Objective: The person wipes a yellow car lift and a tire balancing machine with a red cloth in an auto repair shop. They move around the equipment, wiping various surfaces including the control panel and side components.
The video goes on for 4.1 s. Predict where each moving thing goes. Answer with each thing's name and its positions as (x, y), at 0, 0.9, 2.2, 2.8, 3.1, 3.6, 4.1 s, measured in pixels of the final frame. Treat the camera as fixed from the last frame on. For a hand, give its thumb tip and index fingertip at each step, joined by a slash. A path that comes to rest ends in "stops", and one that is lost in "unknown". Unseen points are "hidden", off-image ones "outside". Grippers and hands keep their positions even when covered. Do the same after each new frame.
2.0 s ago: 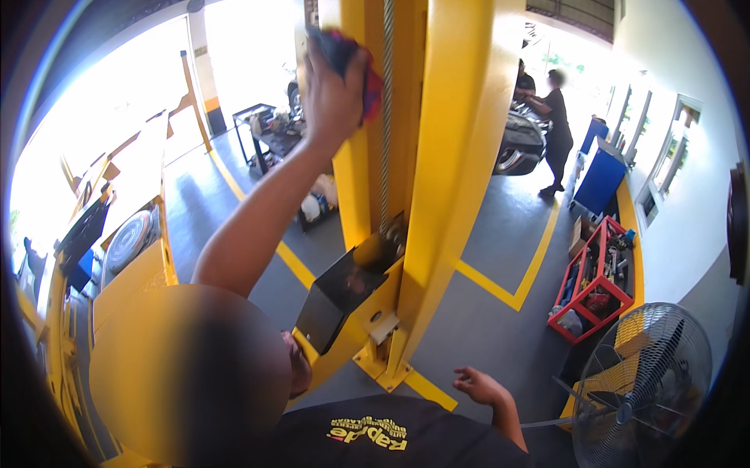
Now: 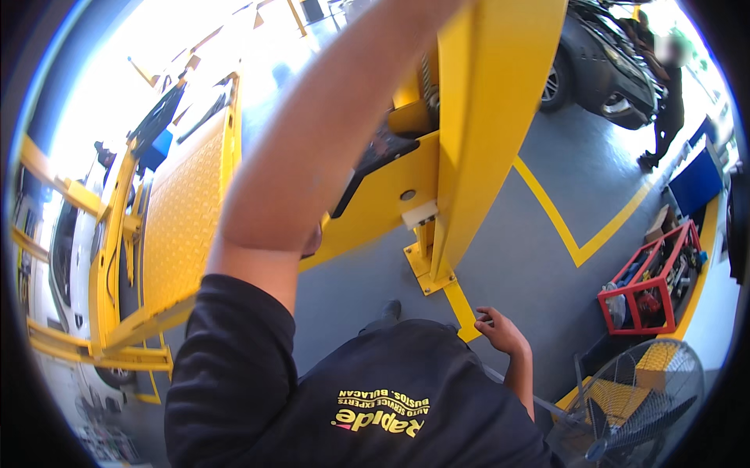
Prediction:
red and black cloth: hidden (317, 320) (289, 312) (198, 283) (191, 273) (205, 240) (200, 267)
yellow hinged lift flap: (162, 314) (162, 314) (162, 314) (173, 305) (176, 295) (200, 277) (213, 269)
right hand: (476, 324)/(480, 310) (402, 347)/(404, 333) (296, 314)/(292, 304) (207, 315)/(204, 301) (202, 282)/(192, 270) (210, 248)/(203, 231) (204, 279)/(200, 262)

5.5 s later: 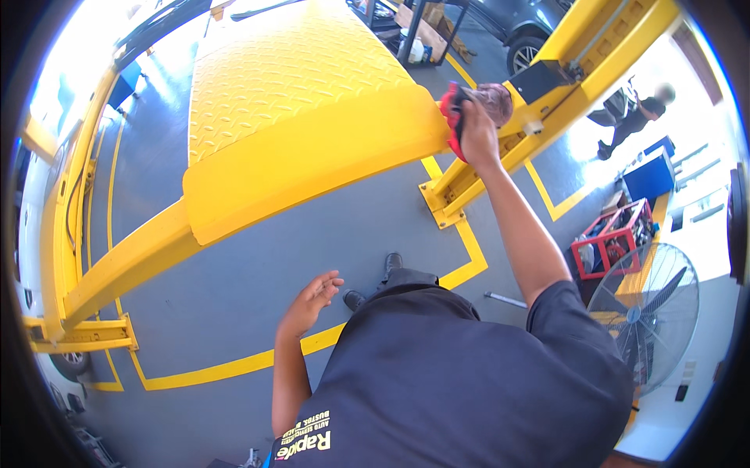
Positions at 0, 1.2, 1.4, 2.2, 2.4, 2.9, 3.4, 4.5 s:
red and black cloth: (456, 117) (492, 83) (504, 92) (484, 110) (482, 107) (478, 183) (227, 316) (156, 311)
dirty brown and yellow cloth: (493, 104) (493, 104) (493, 104) (493, 104) (481, 95) (478, 170) (184, 335) (123, 411)
left hand: (330, 284)/(335, 275) (624, 257)/(619, 254) (685, 230)/(677, 235) (466, 252)/(457, 239) (388, 302)/(384, 287) (259, 367)/(262, 357) (187, 345)/(191, 340) (127, 420)/(130, 415)
right hand: (460, 104)/(457, 92) (492, 81)/(499, 70) (519, 73)/(505, 67) (487, 110)/(486, 97) (491, 102)/(494, 91) (482, 163)/(472, 174) (207, 326)/(203, 328) (147, 312)/(152, 308)

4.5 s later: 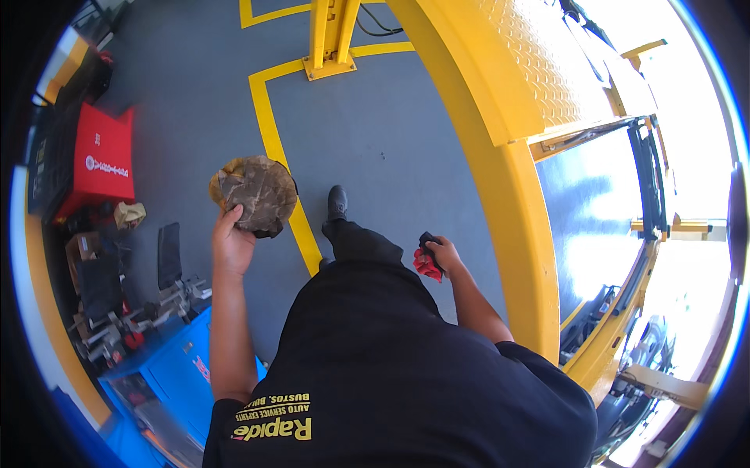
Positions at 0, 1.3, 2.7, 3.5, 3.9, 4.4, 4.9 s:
red and black cloth: (428, 260) (273, 67) hidden (130, 59) (86, 98) (68, 107) (70, 100)
dirty brown and yellow cloth: (254, 194) (87, 81) hidden (60, 137) (81, 181) (58, 162) (50, 155)
left hand: (236, 207)/(240, 188) (89, 95)/(72, 80) unknown
right hand: (426, 242)/(426, 239) (269, 60)/(270, 63) (149, 52)/(155, 55) (127, 60)/(134, 58) (85, 99)/(90, 99) (67, 107)/(71, 109) (68, 99)/(72, 101)

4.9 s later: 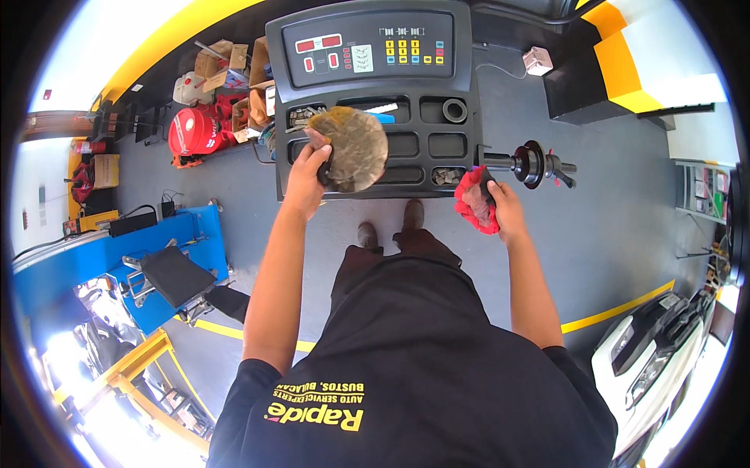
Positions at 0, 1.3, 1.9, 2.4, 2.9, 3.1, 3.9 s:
red and black cloth: (476, 200) (391, 131) (397, 143) stops
left hand: (324, 148)/(328, 142) (331, 276)/(331, 269) (336, 259)/(335, 252) (335, 269)/(335, 261) (307, 262)/(309, 255) (280, 258)/(284, 252) (268, 244)/(273, 240)
right hand: (490, 182)/(483, 187) (421, 128)/(411, 129) (449, 185)/(457, 174) (427, 182)/(454, 172) (434, 178)/(454, 174) (439, 179)/(456, 174) (429, 167)/(438, 176)

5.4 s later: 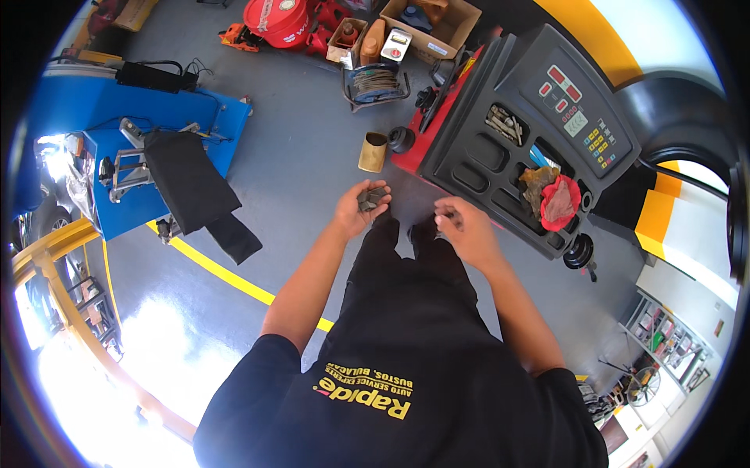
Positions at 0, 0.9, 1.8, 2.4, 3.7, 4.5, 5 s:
left hand: (366, 181)/(381, 184) (373, 138)/(369, 140) (406, 212)/(404, 208) (477, 234)/(470, 226) (485, 252)/(480, 244) (378, 176)/(382, 179) (378, 131)/(378, 131)
right hand: (440, 221)/(441, 206) (483, 307)/(482, 304) (542, 231)/(544, 231) (532, 228)/(535, 225) (535, 229)/(535, 225) (457, 235)/(456, 224) (478, 265)/(477, 259)

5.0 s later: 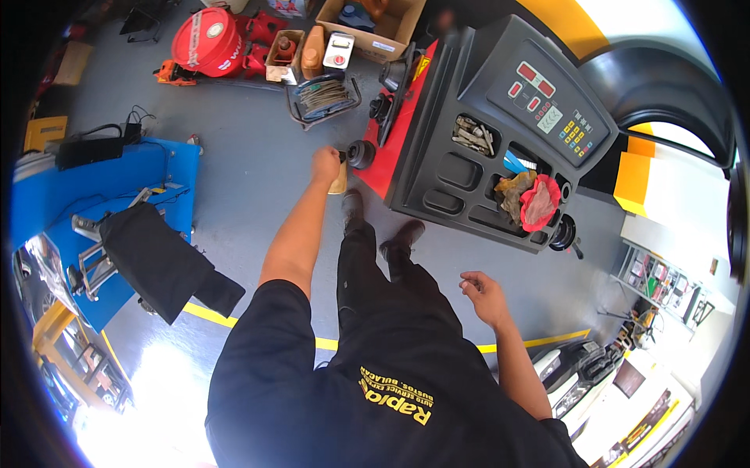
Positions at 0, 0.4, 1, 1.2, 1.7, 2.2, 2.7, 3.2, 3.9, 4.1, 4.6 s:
black metal centering cone: (566, 191) (566, 191) (566, 191) (566, 191) (566, 191) (571, 199) (479, 208) (380, 118) (368, 111) (373, 111) (363, 112)
left hand: (334, 154)/(335, 153) (332, 152)/(331, 151) (323, 171)/(322, 176) (332, 192)/(332, 197) (407, 251)/(401, 244) (474, 228)/(471, 218) (460, 198)/(472, 188) (383, 119)/(372, 112) (370, 104)/(354, 104) (374, 100)/(360, 105) (363, 109)/(357, 109)
right hand: (464, 285)/(463, 277) (461, 297)/(460, 291) (485, 286)/(485, 279) (511, 267)/(509, 263) (545, 190)/(560, 187) (559, 194)/(563, 191) (474, 226)/(470, 199) (457, 205)/(462, 178) (440, 278)/(439, 267) (439, 273)/(438, 263) (445, 273)/(444, 265)

